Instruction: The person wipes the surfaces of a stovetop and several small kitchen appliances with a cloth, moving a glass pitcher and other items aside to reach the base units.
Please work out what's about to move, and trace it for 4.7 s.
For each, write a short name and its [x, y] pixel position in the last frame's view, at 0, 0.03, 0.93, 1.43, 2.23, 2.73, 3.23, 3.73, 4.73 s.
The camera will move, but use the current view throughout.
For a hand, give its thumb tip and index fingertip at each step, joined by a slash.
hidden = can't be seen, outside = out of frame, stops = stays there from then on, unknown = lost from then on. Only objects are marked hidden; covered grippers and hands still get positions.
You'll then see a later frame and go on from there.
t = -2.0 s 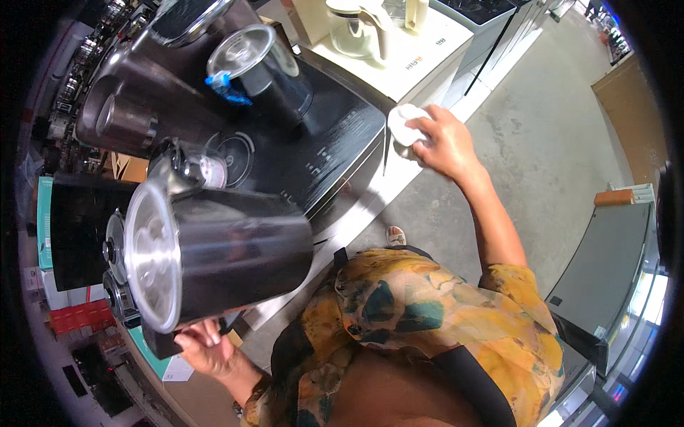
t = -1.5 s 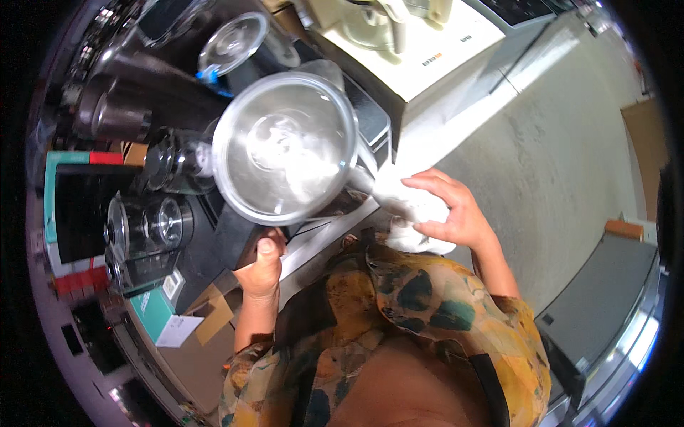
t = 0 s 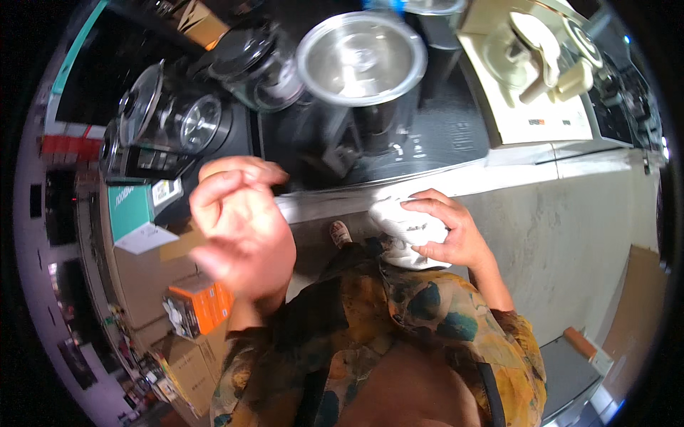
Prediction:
white cloth: [408, 230] [401, 232] [249, 253] [268, 233] [261, 238] [261, 231] [268, 226] [263, 202] [293, 110]
glass pitcher with black lid and curved handle: [258, 66] [258, 66] [258, 66] [258, 66] [258, 66] [263, 69] [241, 92] [187, 188] [204, 232]
left hand: [210, 243]/[232, 182] [175, 306]/[212, 218] [109, 251]/[116, 234] [213, 107]/[210, 94] [244, 94]/[219, 87] [252, 87]/[252, 85] [233, 124]/[231, 114] [176, 215]/[166, 200] [179, 260]/[177, 244]
right hand: [414, 248]/[404, 207] [411, 251]/[399, 212] [255, 276]/[249, 236] [275, 255]/[269, 211] [268, 259]/[260, 219] [265, 250]/[262, 209] [272, 245]/[273, 204] [262, 208]/[278, 172] [285, 81]/[291, 70]

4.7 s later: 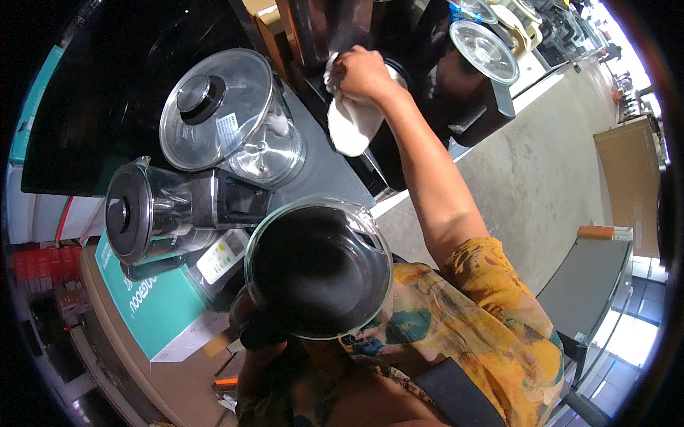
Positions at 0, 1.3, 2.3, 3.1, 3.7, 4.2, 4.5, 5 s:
white cloth: [352, 115] [357, 112] [351, 110] [346, 90] [343, 83] [363, 154] [318, 69] [347, 108]
left hand: [280, 325]/[265, 308] [281, 328]/[264, 308] [282, 323]/[264, 298] [288, 325]/[267, 298] [292, 326]/[269, 298] [290, 327]/[267, 296] [289, 334]/[267, 303] [285, 328]/[263, 291]
right hand: [338, 88]/[338, 78] [356, 67]/[362, 62] [360, 70]/[367, 65] [289, 91]/[293, 88] [289, 95]/[293, 89] [342, 122]/[337, 113] [324, 71]/[341, 51] [352, 76]/[371, 71]

